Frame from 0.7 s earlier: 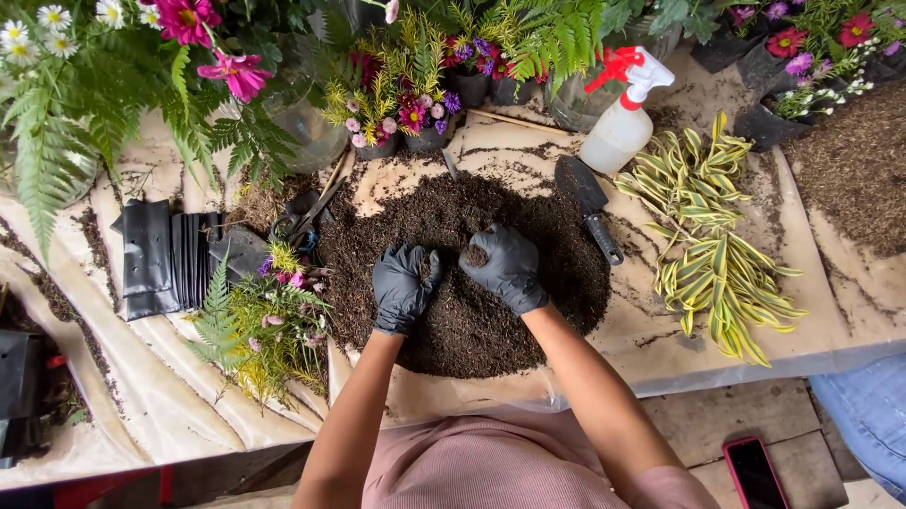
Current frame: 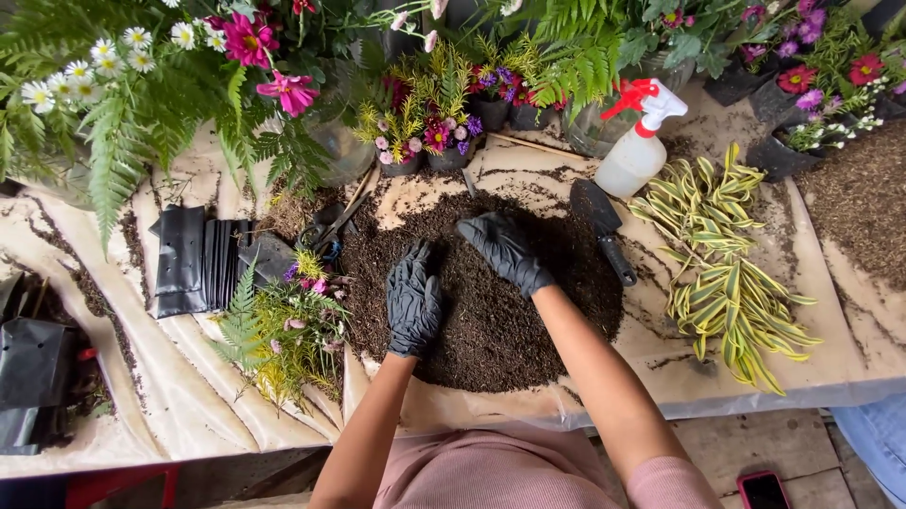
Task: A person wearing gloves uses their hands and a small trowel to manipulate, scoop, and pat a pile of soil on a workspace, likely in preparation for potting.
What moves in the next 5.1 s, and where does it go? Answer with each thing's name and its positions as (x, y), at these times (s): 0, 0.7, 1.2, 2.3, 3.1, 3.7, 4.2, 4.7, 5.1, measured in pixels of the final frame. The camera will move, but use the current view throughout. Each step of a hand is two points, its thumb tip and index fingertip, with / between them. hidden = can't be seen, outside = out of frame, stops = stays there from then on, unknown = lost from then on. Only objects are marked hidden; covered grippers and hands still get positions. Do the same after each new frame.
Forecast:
pile of dark potting soil: (481, 297) (477, 293) (477, 293) (478, 289) (476, 288) (475, 287) (466, 287) stops
right hand: (455, 227)/(454, 223) (488, 304)/(491, 271) (454, 214)/(457, 209) (458, 333)/(464, 262) (518, 361)/(541, 264) (529, 301)/(546, 267) (514, 266)/(517, 210) (602, 276)/(605, 255) (566, 249)/(565, 229)

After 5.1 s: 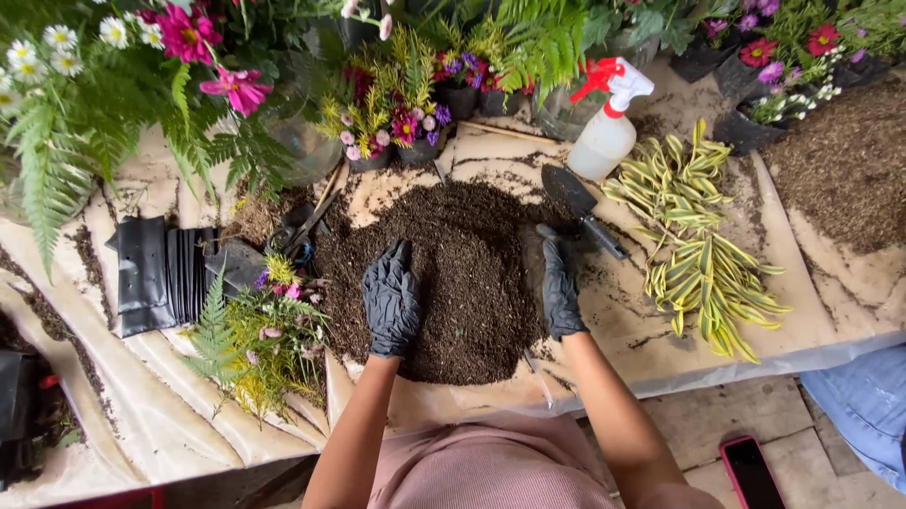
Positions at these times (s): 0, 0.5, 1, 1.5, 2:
right hand: (546, 241)/(544, 220) (561, 219)/(561, 204) (516, 221)/(524, 200) (420, 269)/(419, 249) (481, 261)/(487, 260)

